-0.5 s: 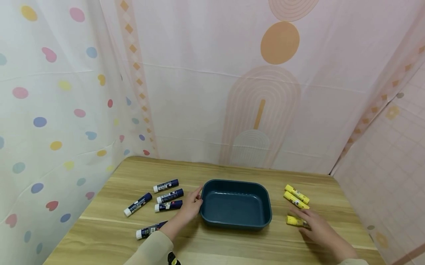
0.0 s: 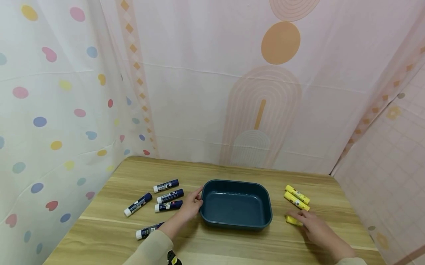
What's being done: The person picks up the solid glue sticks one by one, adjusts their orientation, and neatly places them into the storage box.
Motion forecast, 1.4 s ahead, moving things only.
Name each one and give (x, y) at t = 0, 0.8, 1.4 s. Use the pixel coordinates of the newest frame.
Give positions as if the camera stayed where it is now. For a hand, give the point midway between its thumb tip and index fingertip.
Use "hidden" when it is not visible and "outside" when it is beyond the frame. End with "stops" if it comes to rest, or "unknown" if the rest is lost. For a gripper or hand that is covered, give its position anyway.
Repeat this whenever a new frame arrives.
yellow glue stick: (296, 222) (294, 213) (275, 202)
right hand: (284, 218) (280, 203) (264, 192)

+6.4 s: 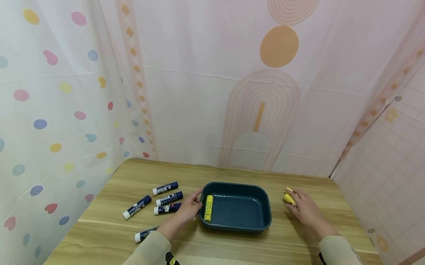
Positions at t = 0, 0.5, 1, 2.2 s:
yellow glue stick: (293, 202) (293, 203) (293, 204) (282, 193)
right hand: (275, 196) (281, 201) (282, 201) (271, 186)

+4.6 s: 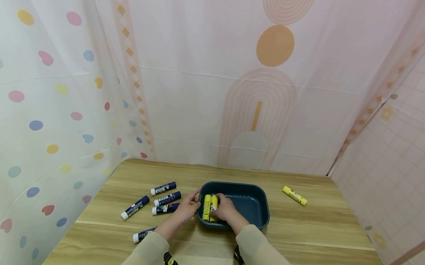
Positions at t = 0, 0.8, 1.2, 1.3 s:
right hand: (203, 202) (205, 200) (216, 193) (220, 191)

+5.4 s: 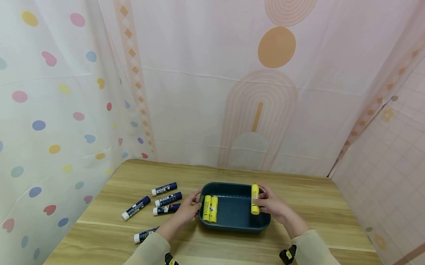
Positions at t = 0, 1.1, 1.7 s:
yellow glue stick: (255, 199) (223, 209) (220, 209)
right hand: (245, 190) (210, 201) (213, 200)

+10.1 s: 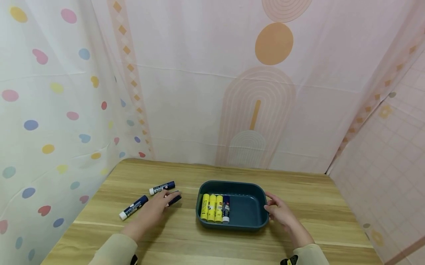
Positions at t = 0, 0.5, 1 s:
navy glue stick with white end: (171, 203) (184, 203) (189, 196)
left hand: (167, 199) (177, 193) (181, 186)

